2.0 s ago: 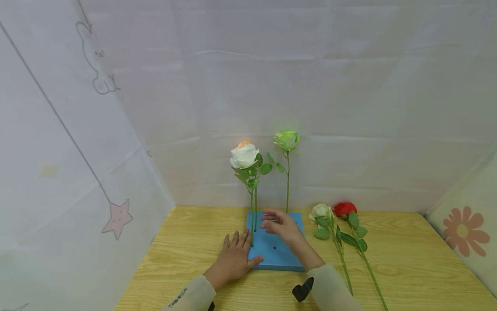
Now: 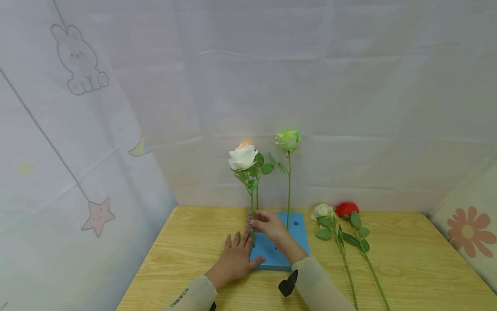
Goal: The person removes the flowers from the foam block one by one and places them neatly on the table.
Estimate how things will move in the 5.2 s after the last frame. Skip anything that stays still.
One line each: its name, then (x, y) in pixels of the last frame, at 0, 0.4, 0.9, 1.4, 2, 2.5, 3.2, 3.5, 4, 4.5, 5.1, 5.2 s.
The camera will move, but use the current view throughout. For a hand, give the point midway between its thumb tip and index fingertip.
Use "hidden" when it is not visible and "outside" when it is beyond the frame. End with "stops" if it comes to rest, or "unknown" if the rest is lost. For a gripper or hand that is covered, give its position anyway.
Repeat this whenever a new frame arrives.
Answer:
white rose: (251, 193) (251, 193) (253, 189) (259, 184) (268, 189) (281, 197) (304, 205) (315, 208) (333, 211) (350, 214) (365, 219) (368, 221)
right hand: (242, 218) (242, 216) (243, 213) (247, 210) (258, 215) (272, 223) (295, 233) (306, 234) (324, 237) (341, 239) (359, 244) (361, 245)

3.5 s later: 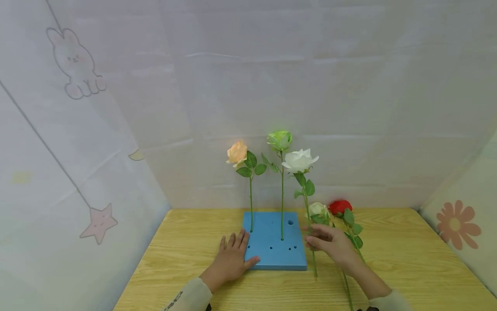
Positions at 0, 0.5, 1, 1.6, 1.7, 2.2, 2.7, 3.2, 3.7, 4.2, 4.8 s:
white rose: (308, 206) (326, 209) (342, 211) (357, 216) (360, 218) (366, 222) (376, 227) (382, 232) (383, 236) (383, 239) (381, 243)
right hand: (300, 233) (317, 235) (334, 237) (352, 241) (354, 242) (365, 246) (371, 251) (378, 254) (382, 257) (380, 259) (379, 262)

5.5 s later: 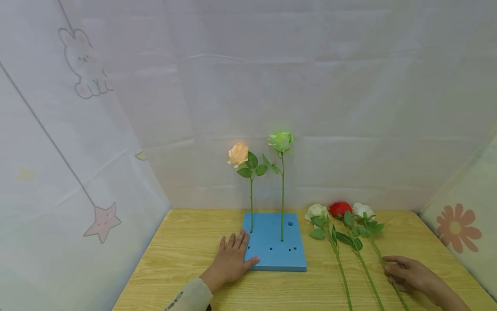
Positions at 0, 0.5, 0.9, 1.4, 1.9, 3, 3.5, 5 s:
right hand: (380, 263) (379, 261) (366, 249) (346, 237) (327, 229) (304, 219) (296, 213) (283, 206)

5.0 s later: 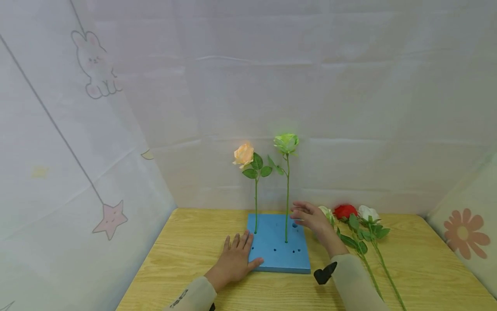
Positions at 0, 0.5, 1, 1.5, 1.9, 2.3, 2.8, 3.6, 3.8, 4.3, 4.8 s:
green rose: (288, 183) (288, 183) (287, 183) (285, 184) (286, 184) (288, 182) (291, 179) (303, 178) (307, 179) (319, 184) (328, 190)
right hand: (287, 207) (283, 207) (279, 206) (277, 210) (276, 212) (277, 212) (280, 210) (294, 212) (299, 214) (311, 218) (321, 223)

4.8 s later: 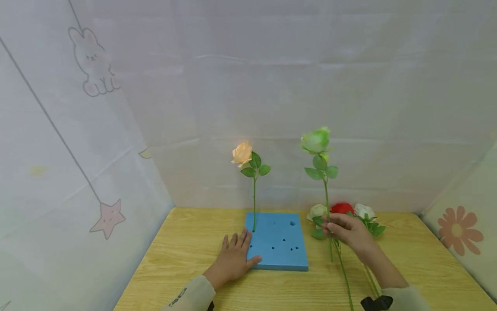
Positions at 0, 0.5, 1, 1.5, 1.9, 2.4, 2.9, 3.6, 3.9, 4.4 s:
green rose: (326, 188) (341, 196) (355, 202) (367, 209) (380, 214) (389, 219) (396, 226) (403, 233) (406, 238) (411, 246)
right hand: (320, 221) (335, 229) (351, 234) (365, 242) (374, 246) (386, 250) (397, 255) (403, 262) (405, 265) (412, 274)

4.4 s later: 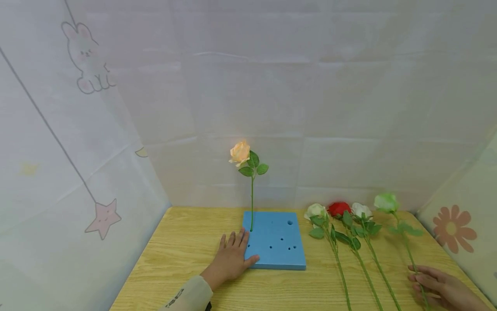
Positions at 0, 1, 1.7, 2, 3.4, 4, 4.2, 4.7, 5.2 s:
right hand: (408, 272) (402, 274) (405, 272) (403, 271) (375, 247) (358, 241) (353, 239) (342, 234) (331, 229)

